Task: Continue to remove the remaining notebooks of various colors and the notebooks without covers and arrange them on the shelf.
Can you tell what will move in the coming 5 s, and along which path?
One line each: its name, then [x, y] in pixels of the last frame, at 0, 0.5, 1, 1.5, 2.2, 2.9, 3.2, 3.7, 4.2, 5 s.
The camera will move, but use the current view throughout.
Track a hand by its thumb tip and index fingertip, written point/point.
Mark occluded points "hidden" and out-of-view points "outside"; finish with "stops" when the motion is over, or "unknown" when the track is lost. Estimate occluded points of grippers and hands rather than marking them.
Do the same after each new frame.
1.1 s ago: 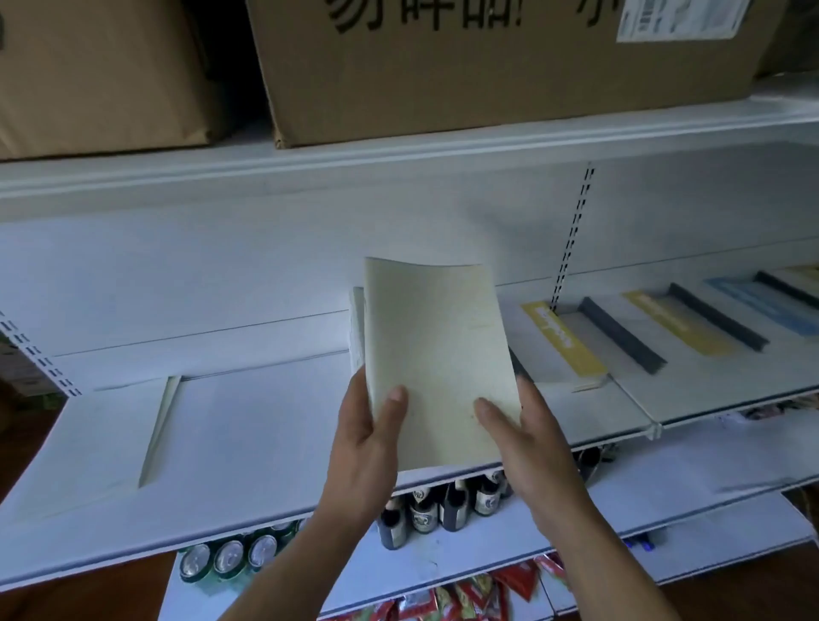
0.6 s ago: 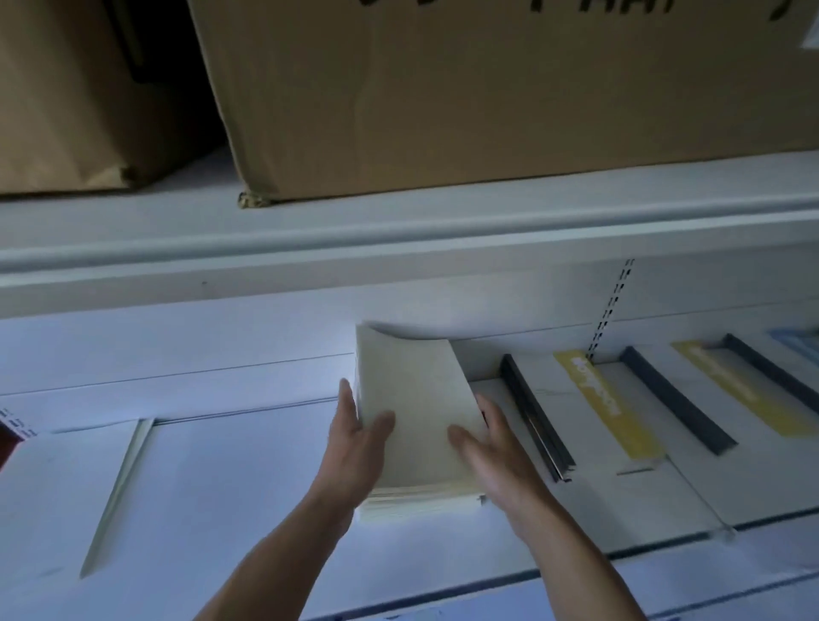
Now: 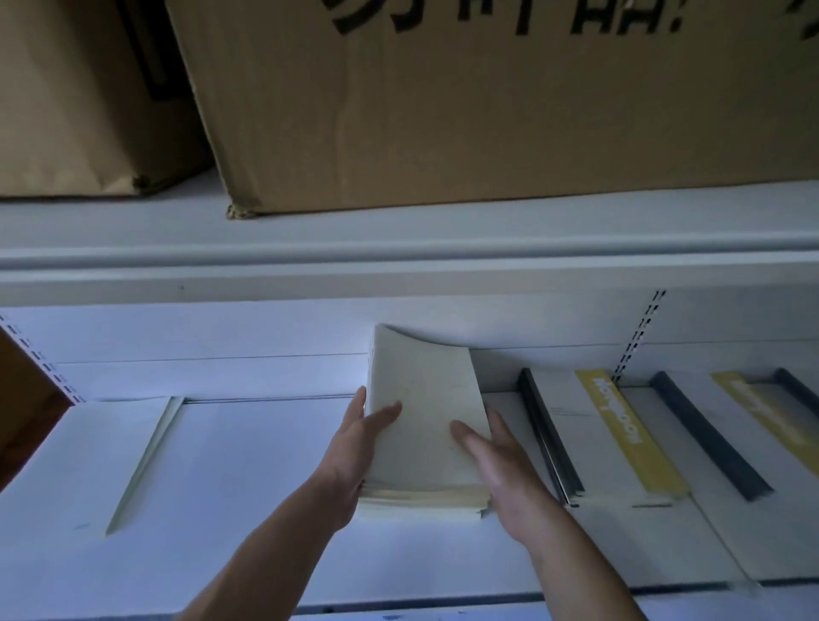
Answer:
thin bunch of speckled pale coverless notebooks: [83, 467] [83, 467] [83, 467] [82, 475] [97, 453] outside outside outside outside outside
left hand: [401, 404]/[402, 390] [301, 456]/[287, 436] [57, 524]/[52, 487] [10, 512]/[22, 491] outside/[25, 478] outside outside outside outside outside
right hand: [446, 421]/[456, 401] [436, 388]/[447, 358] [166, 487]/[183, 470] [100, 498]/[110, 516] [93, 484]/[105, 463] outside outside outside outside outside

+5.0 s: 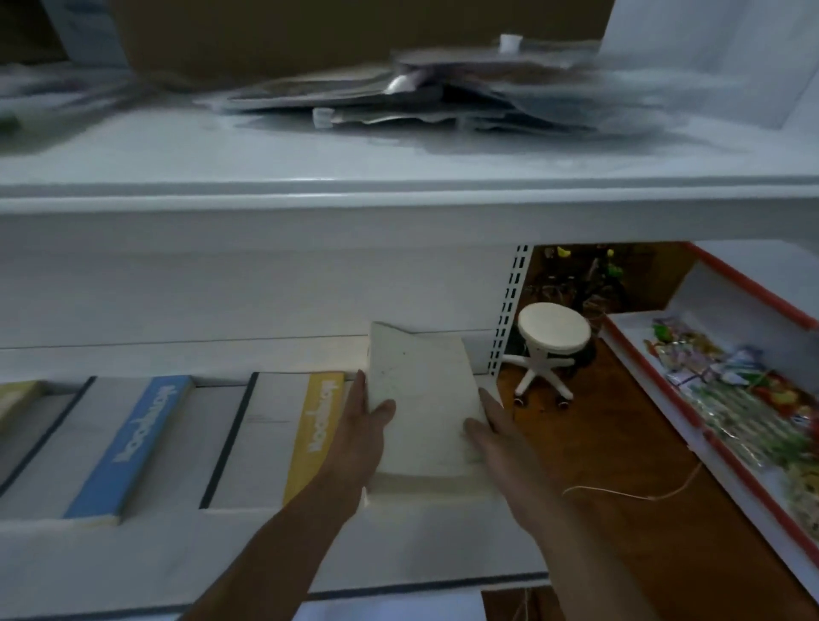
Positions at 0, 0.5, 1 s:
left hand: [393, 401]/[387, 368] [394, 372]/[385, 351] [398, 372]/[394, 361]

